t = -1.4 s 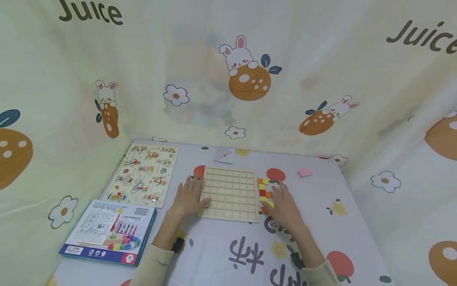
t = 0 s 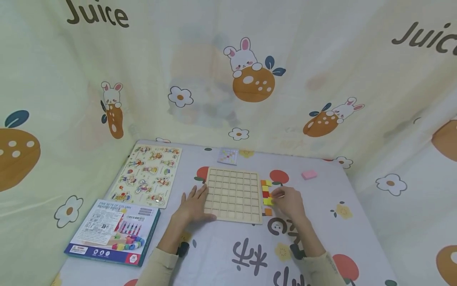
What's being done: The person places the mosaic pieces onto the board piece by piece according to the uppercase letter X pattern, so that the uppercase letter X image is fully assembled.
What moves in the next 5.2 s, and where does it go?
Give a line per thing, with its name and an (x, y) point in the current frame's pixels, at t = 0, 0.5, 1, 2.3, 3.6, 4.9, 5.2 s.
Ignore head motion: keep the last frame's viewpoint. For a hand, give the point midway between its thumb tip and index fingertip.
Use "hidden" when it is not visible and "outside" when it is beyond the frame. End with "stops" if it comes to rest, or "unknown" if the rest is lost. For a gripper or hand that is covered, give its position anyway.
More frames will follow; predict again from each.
bright yellow square tile: (271, 195) (259, 191) (243, 185) (219, 178) stops
pale yellow square tile: (268, 183) (268, 183) (268, 183) (268, 183) (270, 183) (252, 178) (240, 179)
right hand: (278, 196) (267, 186) (252, 179) (227, 174) (277, 176) (260, 172) (250, 173)

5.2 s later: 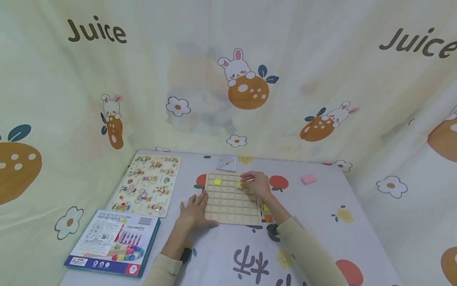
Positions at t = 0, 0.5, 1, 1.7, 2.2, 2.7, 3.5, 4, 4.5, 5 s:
pale yellow square tile: (239, 185) (228, 186) (224, 188) stops
red square tile: (265, 200) (265, 200) (265, 200) hidden hidden (265, 200) (265, 199) (252, 192) (238, 194) (231, 195)
right hand: (248, 179) (237, 180) (233, 183) (245, 180) (262, 187) (270, 195) (272, 194) (260, 186) (246, 186) (240, 188)

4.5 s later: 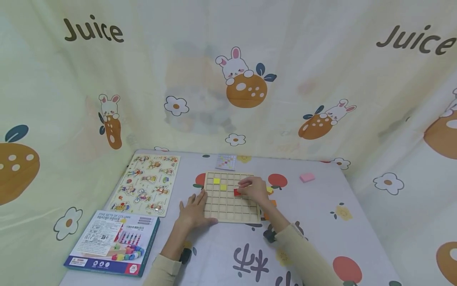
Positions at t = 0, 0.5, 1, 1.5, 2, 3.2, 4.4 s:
pale yellow square tile: (270, 190) (270, 190) (270, 190) (270, 190) hidden (271, 188) (241, 198)
right hand: (245, 185) (239, 187) (239, 189) (246, 187) (263, 184) (279, 184) (250, 191)

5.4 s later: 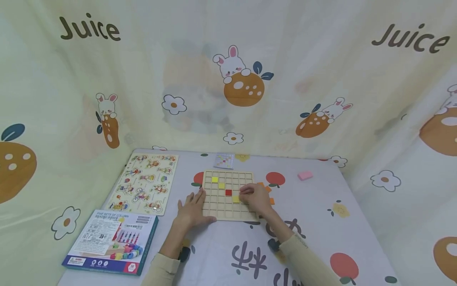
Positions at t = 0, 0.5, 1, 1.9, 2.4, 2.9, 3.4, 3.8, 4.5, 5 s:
bright yellow square tile: hidden hidden (265, 204) (255, 201) (244, 205) stops
orange square tile: (266, 214) (266, 214) (266, 214) (266, 214) (266, 214) (266, 214) (266, 214) (266, 214) (257, 204) (234, 193)
right hand: (247, 192) (259, 193) (270, 201) (261, 194) (251, 198) (251, 201) (263, 200) (270, 211) (262, 200) (239, 193)

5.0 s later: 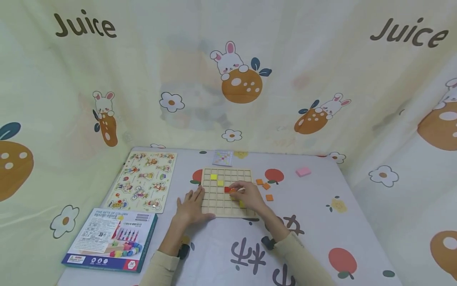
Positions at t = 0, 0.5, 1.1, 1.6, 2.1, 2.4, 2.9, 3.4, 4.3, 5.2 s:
orange square tile: (233, 191) (235, 187) (242, 178) stops
orange square tile: (259, 182) hidden hidden hidden hidden hidden hidden (259, 182) (256, 180) (237, 182)
right hand: (238, 190) (240, 183) (249, 174) (248, 173) (248, 173) (248, 173) (253, 171) (265, 175) (264, 173) (245, 175)

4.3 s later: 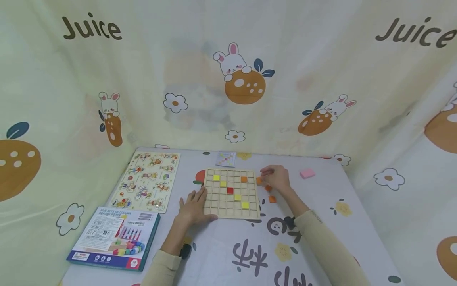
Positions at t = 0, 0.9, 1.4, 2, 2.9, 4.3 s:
orange square tile: (259, 181) (239, 183) (237, 185) (237, 185) (237, 185) hidden
orange square tile: (268, 188) (268, 188) (268, 188) (268, 188) (267, 186) (229, 193)
right hand: (267, 174) (247, 177) (245, 180) (265, 177) (276, 181) (237, 186)

